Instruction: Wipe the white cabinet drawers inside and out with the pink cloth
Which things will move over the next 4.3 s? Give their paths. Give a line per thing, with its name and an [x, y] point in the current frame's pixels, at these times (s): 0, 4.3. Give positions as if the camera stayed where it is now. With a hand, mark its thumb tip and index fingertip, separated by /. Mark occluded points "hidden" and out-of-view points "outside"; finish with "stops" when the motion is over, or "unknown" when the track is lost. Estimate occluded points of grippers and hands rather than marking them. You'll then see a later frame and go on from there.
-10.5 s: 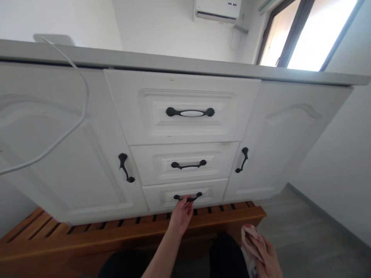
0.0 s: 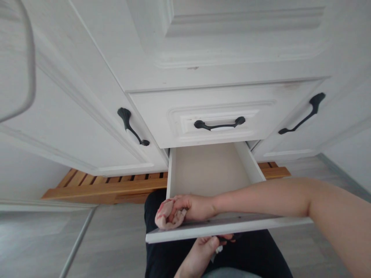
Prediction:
white drawer with black handle: [220, 224] [222, 210]
left hand: [217, 240]/[229, 238] [214, 221]/[219, 219]

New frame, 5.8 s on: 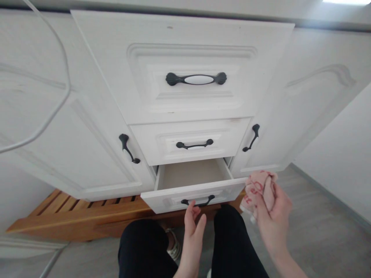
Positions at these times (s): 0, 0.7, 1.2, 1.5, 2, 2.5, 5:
pink patterned cloth: [258, 193] [178, 165] [153, 170] [157, 173] [173, 189] [163, 173] [230, 190]
white drawer with black handle: [196, 196] [198, 176] [194, 176] stops
left hand: [203, 216]/[195, 205] [192, 208]/[191, 194] [200, 255]/[200, 246] [196, 251]/[197, 248] [193, 250]/[196, 246] [196, 254]/[200, 251] [193, 251]/[196, 250]
right hand: [251, 195]/[262, 183] [179, 178]/[170, 167] [155, 179]/[142, 177] [153, 187]/[147, 185] [166, 193]/[168, 195] [161, 191]/[149, 191] [238, 185]/[225, 185]

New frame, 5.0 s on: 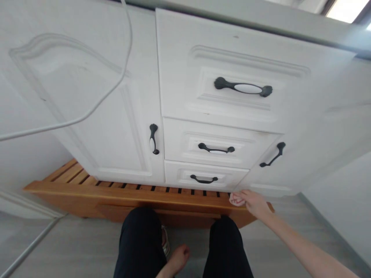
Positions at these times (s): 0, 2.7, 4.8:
pink patterned cloth: [237, 199] [248, 231] outside
left hand: [187, 252]/[190, 252] [203, 234]/[207, 224] outside/[324, 273]
right hand: [246, 196]/[233, 193] [253, 227]/[247, 216] unknown

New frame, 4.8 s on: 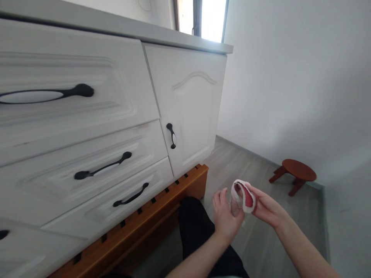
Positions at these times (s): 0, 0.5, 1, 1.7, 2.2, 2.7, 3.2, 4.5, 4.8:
pink patterned cloth: [242, 197] [239, 191] [217, 204] [198, 196] [173, 202] [162, 212] [164, 217] [159, 213] [163, 224]
left hand: [243, 212]/[228, 192] [220, 201]/[224, 198] unknown

